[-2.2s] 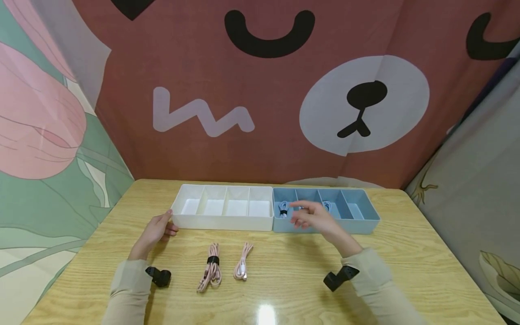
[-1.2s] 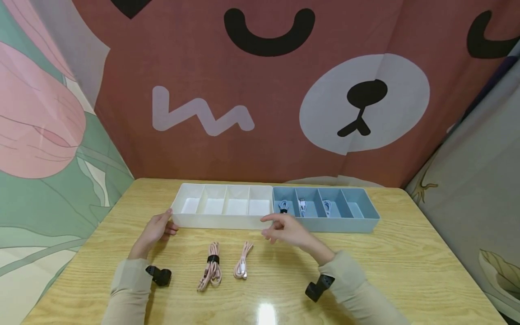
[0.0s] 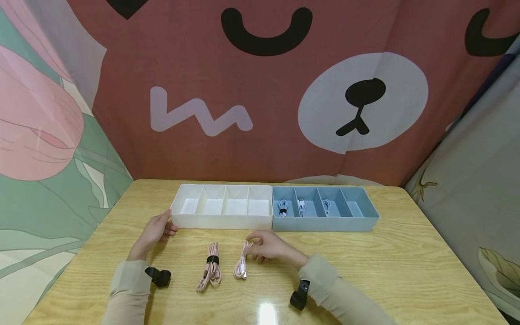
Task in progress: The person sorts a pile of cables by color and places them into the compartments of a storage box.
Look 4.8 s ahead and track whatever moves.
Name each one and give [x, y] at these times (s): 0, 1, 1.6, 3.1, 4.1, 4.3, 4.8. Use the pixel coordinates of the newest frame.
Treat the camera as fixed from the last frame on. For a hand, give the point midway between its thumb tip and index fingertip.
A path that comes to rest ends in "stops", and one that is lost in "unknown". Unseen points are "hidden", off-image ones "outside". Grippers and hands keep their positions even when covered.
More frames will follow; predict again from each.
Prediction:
small pink cable bundle: [242, 262] [245, 265] [246, 262] [260, 216] [261, 202] [260, 202] [261, 207]
right hand: [246, 246] [243, 252] [244, 247] [260, 203] [263, 191] stops

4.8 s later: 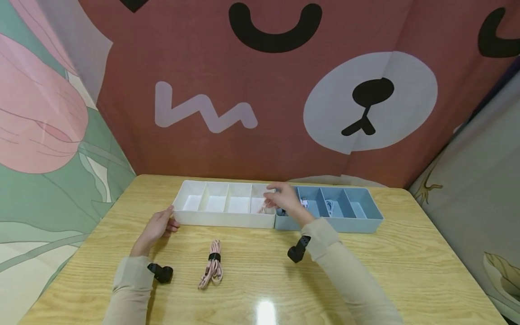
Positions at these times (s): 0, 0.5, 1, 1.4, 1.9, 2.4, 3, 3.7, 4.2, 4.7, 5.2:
right hand: [266, 190] [263, 197] [256, 205] [247, 212] [234, 222] [224, 232] [216, 243] [214, 249] [213, 250] [214, 247] [214, 243]

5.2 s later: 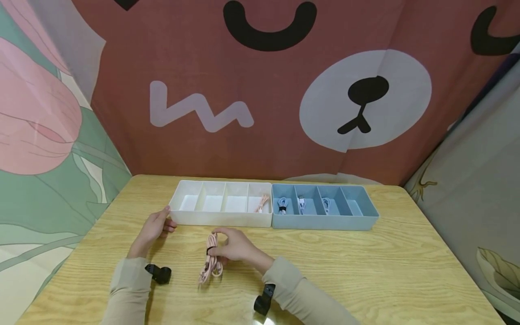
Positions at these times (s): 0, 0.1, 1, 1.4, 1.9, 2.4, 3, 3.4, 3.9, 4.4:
pink cable bundle with black strap: [211, 258] [211, 257] [218, 241] [222, 228] [231, 216] [234, 205] [236, 195] [237, 196] [239, 204] [240, 204]
right hand: [211, 242] [211, 241] [218, 225] [224, 213] [233, 203] [238, 192] [241, 183] [244, 183] [247, 186] [251, 191]

